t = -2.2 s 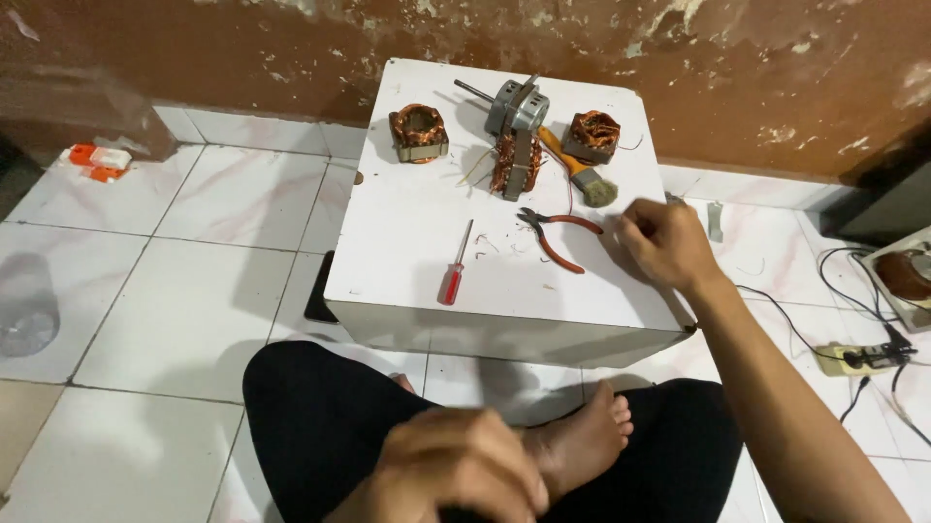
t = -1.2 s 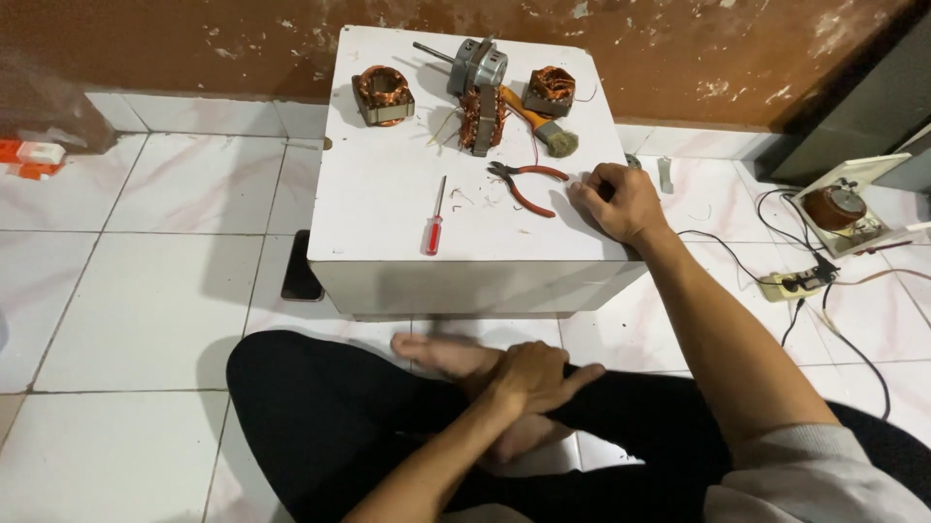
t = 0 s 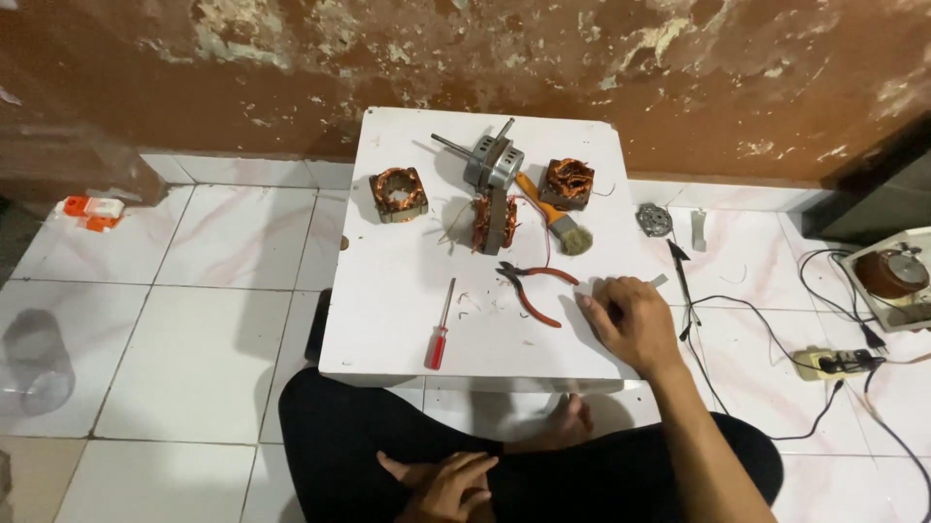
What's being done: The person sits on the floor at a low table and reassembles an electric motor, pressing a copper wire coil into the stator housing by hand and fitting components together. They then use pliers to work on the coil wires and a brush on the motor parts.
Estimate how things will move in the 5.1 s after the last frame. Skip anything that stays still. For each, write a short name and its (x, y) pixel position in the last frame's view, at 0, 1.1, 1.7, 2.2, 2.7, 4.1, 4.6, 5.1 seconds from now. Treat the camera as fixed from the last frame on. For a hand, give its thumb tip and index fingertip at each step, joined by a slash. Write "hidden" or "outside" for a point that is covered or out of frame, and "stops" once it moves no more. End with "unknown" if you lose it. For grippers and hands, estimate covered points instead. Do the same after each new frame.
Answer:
copper-wound stator with loose lead wires: (493, 221) (486, 230) (489, 232) (491, 228) (493, 226) (486, 242) stops
red-handled cutting pliers: (529, 286) (529, 286) (525, 284) (583, 273) (573, 272) (518, 293) stops
left hand: (493, 494)/(496, 459) (502, 273)/(476, 202) (503, 261)/(479, 197) (502, 249)/(475, 193) (503, 243)/(488, 192) (473, 233)/(492, 214) (473, 238)/(489, 220) (504, 258)/(494, 213)
right hand: (585, 300)/(605, 316) (575, 302)/(589, 300) (512, 310)/(531, 266) (592, 283)/(571, 261) (576, 274)/(576, 282) (546, 273)/(539, 292) (540, 270)/(513, 293) (548, 273)/(514, 280)

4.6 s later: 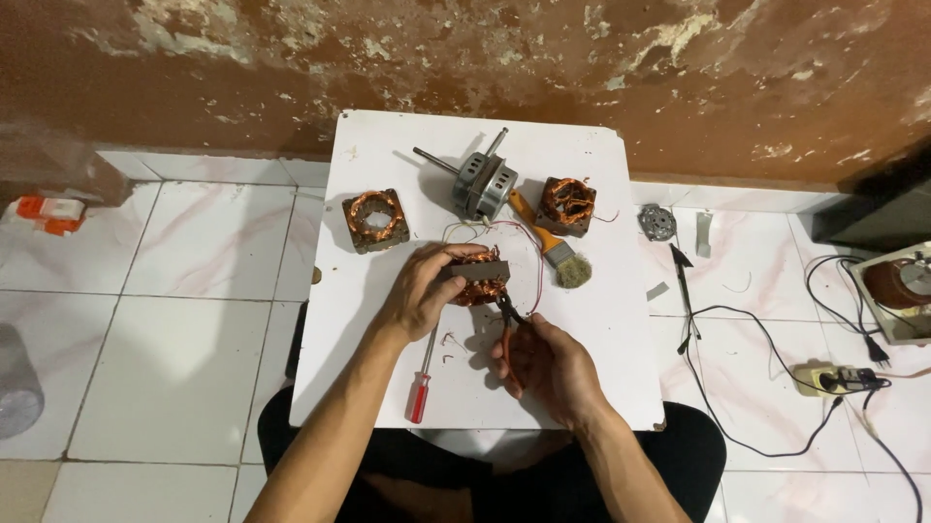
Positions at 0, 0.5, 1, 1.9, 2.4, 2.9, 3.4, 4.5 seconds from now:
left hand: (462, 284)/(482, 255) (498, 307)/(487, 247) (497, 302)/(487, 256) stops

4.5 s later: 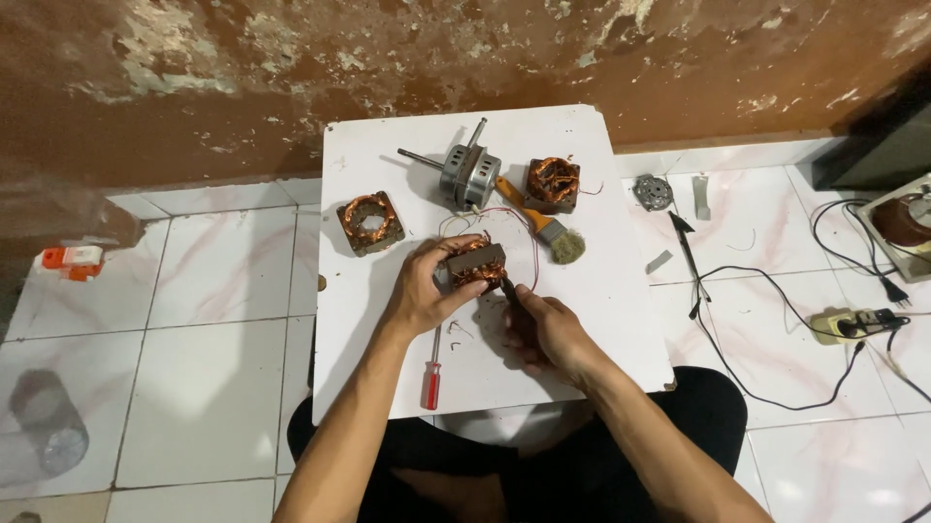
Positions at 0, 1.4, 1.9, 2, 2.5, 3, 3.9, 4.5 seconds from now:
left hand: (489, 284)/(481, 238) (493, 304)/(472, 239) (496, 292)/(477, 236) (497, 290)/(477, 236) (498, 298)/(475, 240) (499, 293)/(472, 239) (496, 291)/(481, 222) (492, 279)/(463, 208)
right hand: (521, 282)/(507, 318) (512, 272)/(510, 270) (504, 275)/(512, 273) (506, 277)/(514, 272) (497, 283)/(511, 267) (503, 282)/(511, 280) (496, 285)/(509, 298) (509, 289)/(516, 298)

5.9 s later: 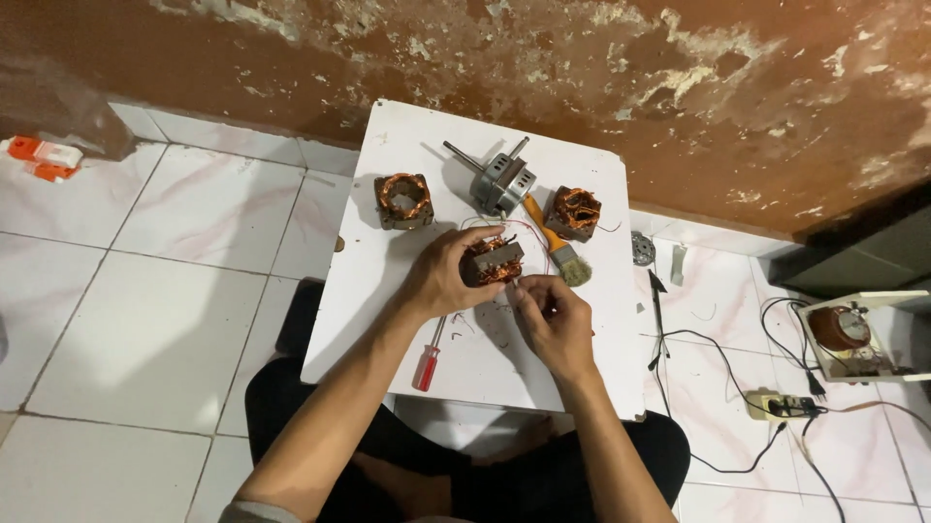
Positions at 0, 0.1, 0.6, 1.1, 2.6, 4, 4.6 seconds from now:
left hand: (502, 293)/(501, 229) (501, 292)/(503, 229) (505, 283)/(510, 240) (502, 267)/(497, 279) (492, 273)/(500, 280) stops

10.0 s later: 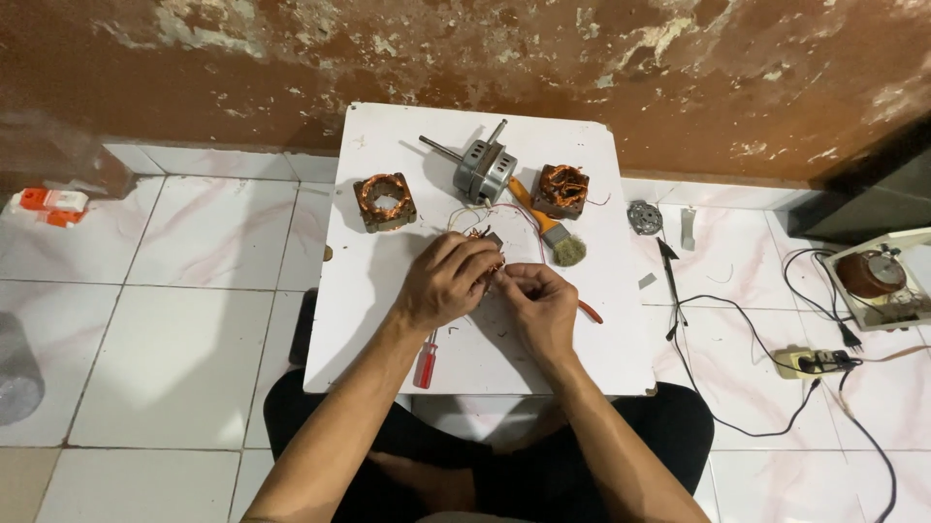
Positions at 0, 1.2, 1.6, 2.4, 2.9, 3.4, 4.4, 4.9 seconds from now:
copper-wound stator with loose lead wires: (482, 251) (479, 251) (483, 252) (485, 271) (486, 268) stops
left hand: (483, 258)/(500, 255) (484, 260)/(498, 253) (484, 271)/(504, 254) (494, 269)/(522, 243) stops
right hand: (495, 278)/(504, 274) (505, 271)/(508, 265) (524, 263)/(523, 277) (508, 282)/(507, 283) (500, 282)/(505, 277) (498, 274)/(484, 282) (509, 271)/(493, 283) (503, 277)/(509, 272)

